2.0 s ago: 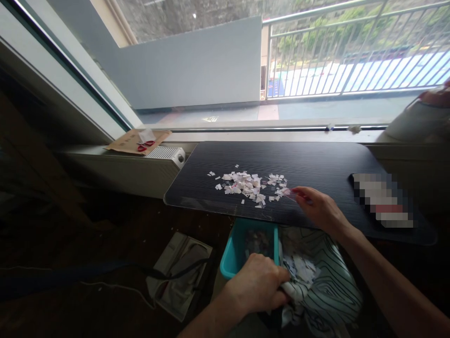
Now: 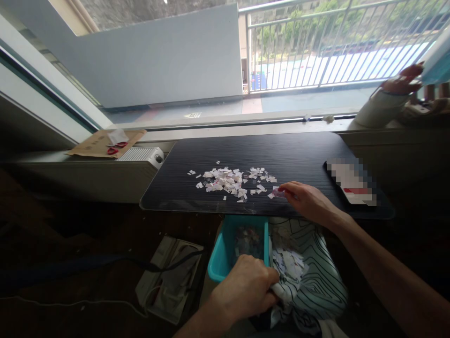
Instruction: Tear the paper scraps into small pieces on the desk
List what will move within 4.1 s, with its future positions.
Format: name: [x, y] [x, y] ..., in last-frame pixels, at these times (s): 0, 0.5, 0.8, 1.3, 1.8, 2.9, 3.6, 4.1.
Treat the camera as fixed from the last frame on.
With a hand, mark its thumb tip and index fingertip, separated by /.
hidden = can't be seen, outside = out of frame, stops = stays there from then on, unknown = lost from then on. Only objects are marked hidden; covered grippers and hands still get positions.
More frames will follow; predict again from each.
pink transparent protractor: [278, 192] [280, 199] [279, 200] [280, 204] [271, 190] [289, 204] [289, 210] [278, 191]
teal plastic bin: [240, 248] [254, 246] [262, 244] [262, 244] [254, 244] [230, 245] stops
striped cloth bag: [307, 268] [324, 274] [332, 275] [331, 275] [322, 269] [292, 261] stops
left hand: [273, 296]/[267, 290] [289, 299]/[282, 289] [297, 296]/[289, 285] [297, 293]/[289, 282] [288, 290]/[282, 281] [263, 278]/[256, 276] [264, 278]/[257, 278] [262, 281]/[255, 280]
right hand: [285, 192]/[277, 191] [290, 198]/[281, 195] [290, 199]/[280, 197] [288, 203]/[279, 202] [279, 192]/[269, 190] [298, 203]/[289, 203] [297, 209]/[287, 209] [286, 192]/[277, 190]

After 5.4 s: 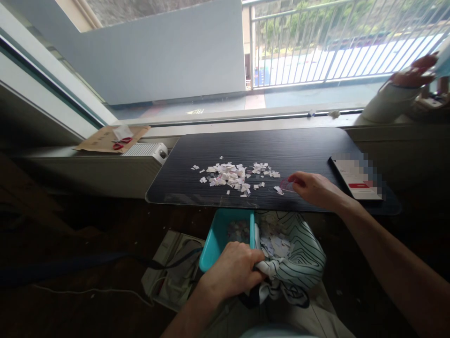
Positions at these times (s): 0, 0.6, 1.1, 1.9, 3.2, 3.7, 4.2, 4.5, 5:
pink transparent protractor: [287, 184] [286, 184] [293, 185] [292, 185] [300, 179] [306, 185] [306, 185] [306, 185] [305, 181]
striped cloth bag: [290, 256] [294, 257] [294, 256] [295, 256] [297, 258] [298, 258] [301, 260] [301, 260] [298, 257]
left hand: [262, 272]/[256, 271] [265, 273]/[258, 272] [266, 272]/[260, 271] [266, 272]/[260, 271] [269, 275]/[263, 274] stops
right hand: [293, 185]/[287, 184] [294, 182]/[289, 182] [300, 186]/[294, 186] [298, 185]/[293, 184] [307, 181]/[305, 170] [285, 197]/[284, 201] [272, 199]/[272, 204] [295, 187]/[293, 184] [302, 188]/[308, 173]

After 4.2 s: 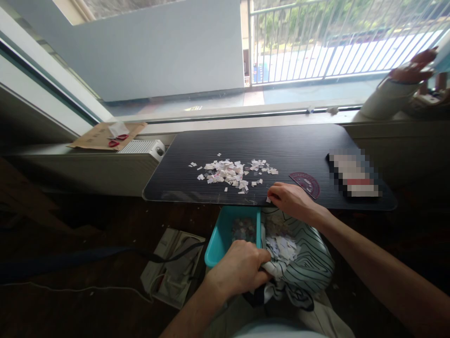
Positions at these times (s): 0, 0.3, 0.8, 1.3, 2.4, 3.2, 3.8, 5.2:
pink transparent protractor: [305, 183] [305, 183] [302, 178] [296, 186] [282, 200] [294, 210] [302, 186] [288, 199]
teal plastic bin: [235, 237] [235, 237] [235, 236] [233, 235] [224, 237] [237, 258] [255, 230] [263, 235]
striped cloth bag: [297, 255] [298, 256] [295, 253] [293, 253] [284, 259] [301, 273] [306, 240] [312, 240]
left hand: [266, 274]/[261, 271] [266, 274]/[261, 273] [268, 269]/[260, 269] [265, 267]/[258, 267] [257, 273]/[251, 271] [281, 301]/[272, 284] [276, 259]/[275, 260] [295, 273]/[287, 268]
right hand: [269, 196]/[270, 201] [293, 184]/[291, 181] [299, 185]/[306, 170] [302, 187]/[296, 184] [291, 200]/[280, 192] [294, 198]/[290, 188] [298, 180]/[294, 172] [294, 187]/[290, 180]

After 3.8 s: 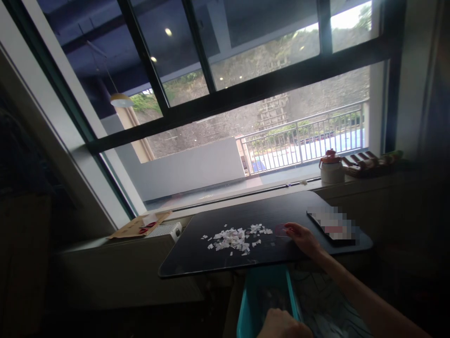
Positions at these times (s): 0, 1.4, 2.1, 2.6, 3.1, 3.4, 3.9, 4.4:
pink transparent protractor: [282, 230] [278, 243] [277, 245] [272, 237] [275, 247] [276, 248] [261, 243] [259, 251]
teal plastic bin: [268, 300] [273, 299] [272, 298] [270, 297] [269, 295] [268, 294] [251, 298] [244, 303]
striped cloth bag: [323, 305] [319, 293] [320, 296] [317, 293] [316, 293] [315, 293] [299, 293] [295, 295]
left hand: outside outside outside outside outside outside outside/[287, 337] outside/[283, 335]
right hand: [287, 232]/[283, 226] [286, 239]/[283, 234] [285, 240]/[281, 235] [281, 236]/[279, 231] [283, 242]/[281, 238] [284, 242]/[281, 239] [270, 243]/[267, 240] [270, 249]/[267, 245]

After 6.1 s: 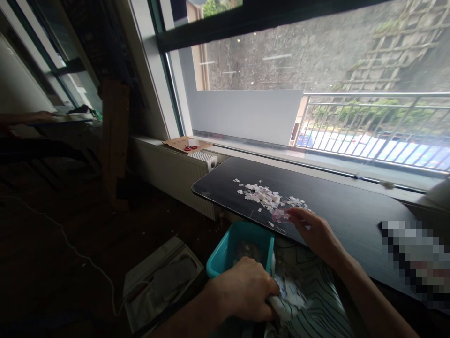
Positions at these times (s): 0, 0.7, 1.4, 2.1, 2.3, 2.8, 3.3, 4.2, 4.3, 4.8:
pink transparent protractor: [280, 216] [278, 218] [278, 221] [285, 218] [285, 214] [282, 216] [281, 218] [280, 221] [277, 223] [302, 212]
teal plastic bin: [243, 253] [251, 256] [216, 248] [251, 253] [251, 253] [253, 253] [257, 253] [257, 256] [256, 256] [253, 254]
striped cloth bag: [309, 289] [318, 292] [274, 278] [313, 288] [314, 289] [318, 290] [323, 291] [320, 295] stops
left hand: [277, 318]/[269, 305] [286, 328]/[279, 311] [242, 288]/[237, 284] [283, 324]/[277, 305] [282, 322]/[275, 306] [289, 325]/[279, 306] [291, 328]/[284, 309] [289, 325]/[282, 306] [289, 325]/[281, 306] [287, 321]/[278, 303]
right hand: [293, 218]/[287, 213] [291, 221]/[284, 216] [291, 225]/[284, 219] [296, 221]/[290, 215] [296, 219]/[290, 213] [293, 219]/[286, 214] [292, 221]/[284, 216] [292, 224]/[286, 219] [289, 225]/[282, 219] [312, 218]/[307, 211]

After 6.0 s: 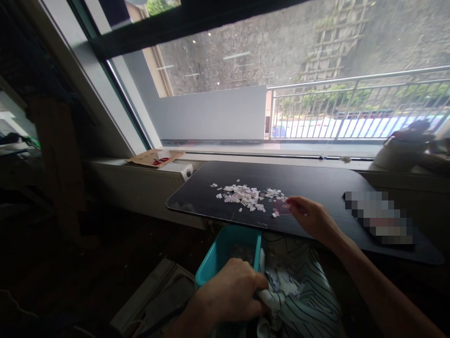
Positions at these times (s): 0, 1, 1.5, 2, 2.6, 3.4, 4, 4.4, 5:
pink transparent protractor: [283, 207] [292, 207] [299, 209] [302, 213] [306, 223] [298, 210] [282, 204] [284, 215] [282, 216]
teal plastic bin: [231, 257] [237, 258] [243, 256] [239, 256] [239, 256] [250, 258] [261, 260] stops
striped cloth bag: [296, 285] [304, 288] [311, 288] [301, 286] [304, 287] [322, 292] [334, 296] stops
left hand: [265, 311]/[259, 302] [271, 313]/[263, 303] [280, 306]/[271, 297] [274, 293]/[266, 290] [276, 294]/[268, 291] [289, 311]/[281, 299] [303, 321]/[291, 305] stops
right hand: [291, 207]/[285, 202] [301, 206]/[296, 201] [308, 209]/[302, 204] [311, 215]/[307, 210] [315, 221]/[309, 217] [307, 210]/[303, 205] [292, 205]/[286, 200] [294, 215]/[289, 210] [291, 217]/[286, 211]

